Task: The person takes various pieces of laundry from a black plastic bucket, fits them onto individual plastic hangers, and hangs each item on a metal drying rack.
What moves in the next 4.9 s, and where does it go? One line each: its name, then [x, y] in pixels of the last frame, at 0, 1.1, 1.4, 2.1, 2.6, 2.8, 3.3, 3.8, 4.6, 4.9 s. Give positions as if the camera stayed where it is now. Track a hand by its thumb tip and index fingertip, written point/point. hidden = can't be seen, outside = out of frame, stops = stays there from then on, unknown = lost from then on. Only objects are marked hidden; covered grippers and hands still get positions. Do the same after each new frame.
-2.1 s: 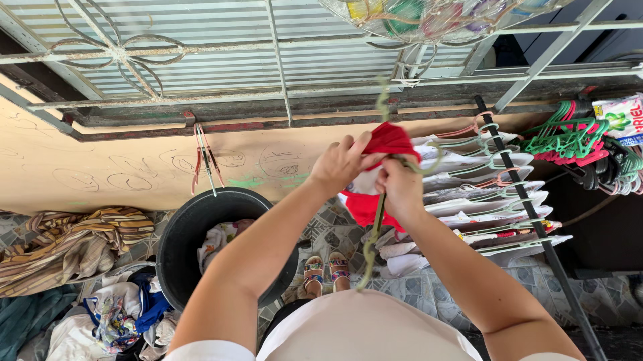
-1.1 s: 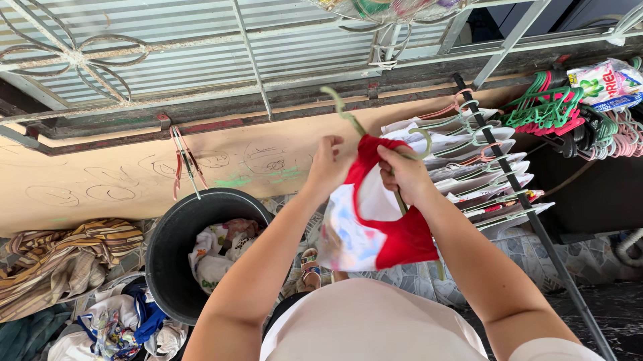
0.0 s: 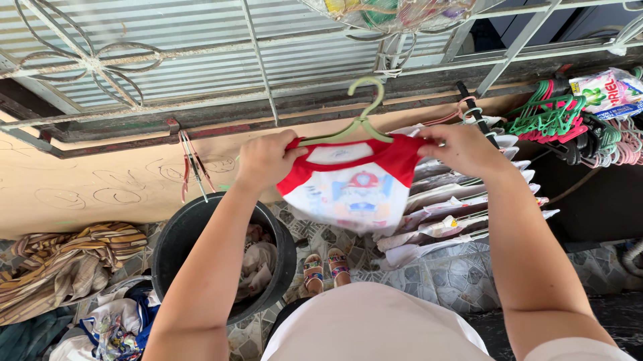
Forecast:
red and white child's shirt: [350, 186] [354, 194] [400, 271] [478, 331] [473, 272] [470, 268] [454, 264] [502, 246] [459, 250] [468, 252]
olive green plastic hanger: [360, 124] [380, 162] [408, 244] [493, 292] [510, 261] [511, 259] [512, 253] [530, 241] [520, 237] [528, 238]
left hand: [307, 151]/[293, 147] [321, 180]/[312, 170] [364, 266]/[369, 251] [408, 264]/[415, 252] [398, 254]/[403, 244] [388, 250]/[392, 239] [385, 245]/[388, 235] [446, 282]/[482, 254] [406, 261]/[411, 257] [399, 250]/[404, 245]
right hand: [417, 152]/[415, 136] [396, 201]/[395, 178] [419, 253]/[417, 255] [493, 301]/[503, 307] [507, 264]/[512, 272] [503, 260]/[507, 267] [501, 254]/[506, 258] [510, 244]/[520, 245] [505, 237]/[510, 238] [509, 236]/[523, 243]

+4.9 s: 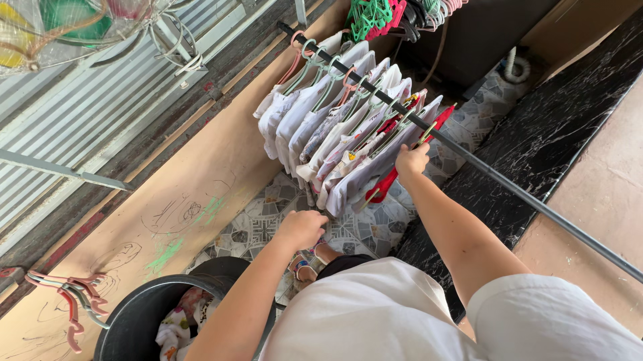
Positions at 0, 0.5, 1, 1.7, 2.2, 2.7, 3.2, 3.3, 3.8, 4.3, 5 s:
red and white child's shirt: [390, 178] [420, 142] stops
navy and white child's shirt: hidden hidden hidden hidden hidden hidden [195, 318] [193, 320] [181, 331] outside outside
white garment with dark print: [193, 342] [193, 342] [193, 342] [202, 322] [189, 342] [113, 357] [117, 313] [115, 323] [103, 337] outside outside
white garment with colorful spots: [175, 329] [175, 329] [175, 329] [175, 329] [175, 329] [175, 352] [185, 349] [190, 341] [171, 355] stops
left hand: [322, 233]/[324, 224] [296, 241]/[298, 228] [139, 353]/[135, 349] [213, 318]/[214, 319] [211, 339]/[213, 332] outside [192, 344]/[181, 330] [210, 317]/[208, 305] [184, 340]/[170, 323] outside outside
right hand: [405, 149]/[419, 147] [344, 171]/[355, 154] [200, 286]/[192, 267] [200, 298]/[188, 274] [205, 308]/[171, 296] [172, 305]/[166, 303] [170, 263]/[164, 262] [172, 276]/[165, 278] [186, 305]/[179, 305] outside/[132, 331] outside

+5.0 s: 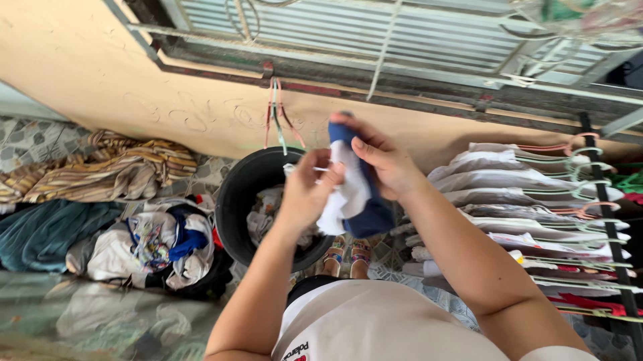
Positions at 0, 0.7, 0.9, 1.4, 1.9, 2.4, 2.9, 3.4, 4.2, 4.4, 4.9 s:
navy and white child's shirt: [354, 186] [391, 206] [422, 181] [452, 193] [425, 185] [435, 193] [426, 194] [412, 195] [425, 190] [437, 200] [421, 148]
left hand: [338, 162]/[332, 156] [426, 202]/[427, 163] [376, 179]/[358, 153] [426, 186]/[441, 191] [413, 138]/[440, 145] [409, 202]/[416, 195] [404, 162]/[437, 164] [449, 146]/[452, 165] [386, 147]/[378, 151] [392, 148]/[393, 151] [386, 144]/[389, 119]
right hand: [353, 144]/[342, 119] [396, 174]/[378, 176] [486, 155]/[453, 152] [472, 172]/[478, 145] [439, 196]/[444, 198] [501, 172]/[466, 170] [486, 191]/[463, 181] [495, 171]/[490, 170] [471, 173]/[484, 152] [499, 166]/[506, 148] [472, 141]/[475, 128]

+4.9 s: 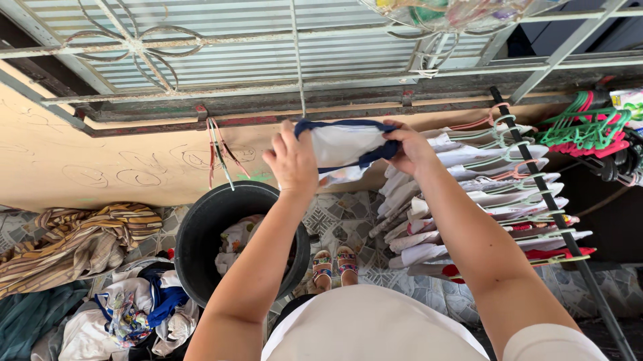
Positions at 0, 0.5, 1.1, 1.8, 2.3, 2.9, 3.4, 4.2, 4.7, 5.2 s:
navy and white child's shirt: [344, 150] [327, 172] [295, 174] [291, 176] [325, 168] [353, 179] [401, 161] [457, 202] [418, 224] [395, 195]
light pink plastic hanger: [228, 151] [228, 151] [217, 141] [266, 137] [349, 157] [426, 202] [455, 170] [525, 141] [477, 155] [461, 157]
left hand: [310, 155]/[305, 134] [285, 165]/[287, 156] [316, 188]/[317, 183] [272, 149]/[285, 148] [337, 141]/[330, 147] [356, 152]/[367, 150] [384, 154]/[409, 145] [414, 240]/[416, 231] [414, 146]/[406, 148] [356, 110]/[337, 91]
right hand: [388, 134]/[388, 122] [363, 141]/[360, 137] [242, 168]/[245, 171] [360, 184]/[349, 182] [368, 160]/[351, 155] [398, 188]/[387, 190] [438, 151]/[432, 142] [498, 136]/[495, 129] [435, 162]/[426, 160] [434, 166]/[425, 164]

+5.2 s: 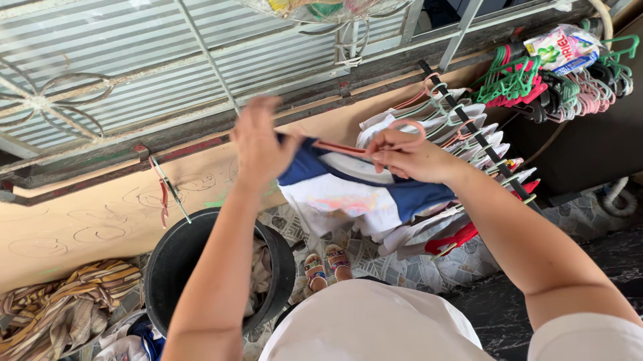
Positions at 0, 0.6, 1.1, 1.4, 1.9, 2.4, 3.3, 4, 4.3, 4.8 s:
navy and white child's shirt: [347, 193] [321, 172] [356, 232] [445, 276] [515, 310] [525, 237] [529, 232] [508, 237] stops
light pink plastic hanger: [372, 153] [333, 106] [386, 201] [445, 244] [554, 293] [551, 234] [545, 224] hidden hidden hidden
white garment with dark print: [257, 271] [257, 271] [257, 271] [257, 271] [257, 271] [257, 271] [257, 271] [257, 271] [228, 256] [193, 259]
left hand: [284, 118]/[258, 104] [275, 135]/[263, 132] [322, 228]/[317, 225] [389, 257]/[385, 252] [423, 274]/[430, 264] [412, 249]/[419, 239] [387, 240]/[392, 230] [243, 269]/[209, 255] [268, 257]/[267, 260] [240, 270]/[228, 274]
right hand: [377, 153]/[370, 152] [419, 128]/[418, 126] [415, 237]/[399, 209] [450, 257]/[453, 259] [541, 282]/[543, 298] [530, 230]/[540, 237] [515, 218]/[531, 231] [269, 233]/[273, 205] [276, 244]/[284, 231] [273, 245]/[281, 232]

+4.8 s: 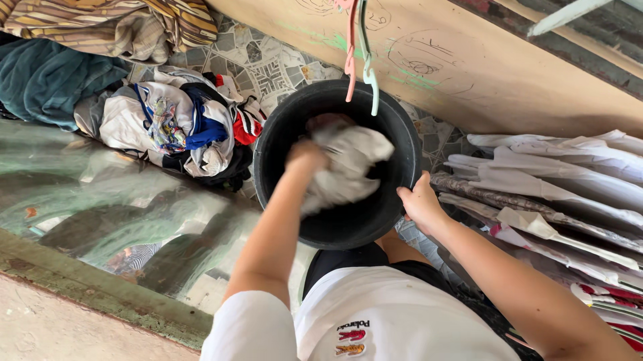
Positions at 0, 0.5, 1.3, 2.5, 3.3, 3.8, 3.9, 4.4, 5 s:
white garment with dark print: [344, 165] [348, 130] [348, 130] hidden hidden hidden hidden hidden hidden
white garment with red pattern: hidden [357, 177] [320, 163] hidden hidden hidden hidden hidden hidden
left hand: [327, 164]/[310, 153] [357, 156]/[369, 138] [284, 164]/[311, 155] outside outside outside outside outside outside
right hand: [399, 188]/[412, 177] [401, 187]/[416, 176] [403, 185]/[415, 174] outside outside outside outside outside outside

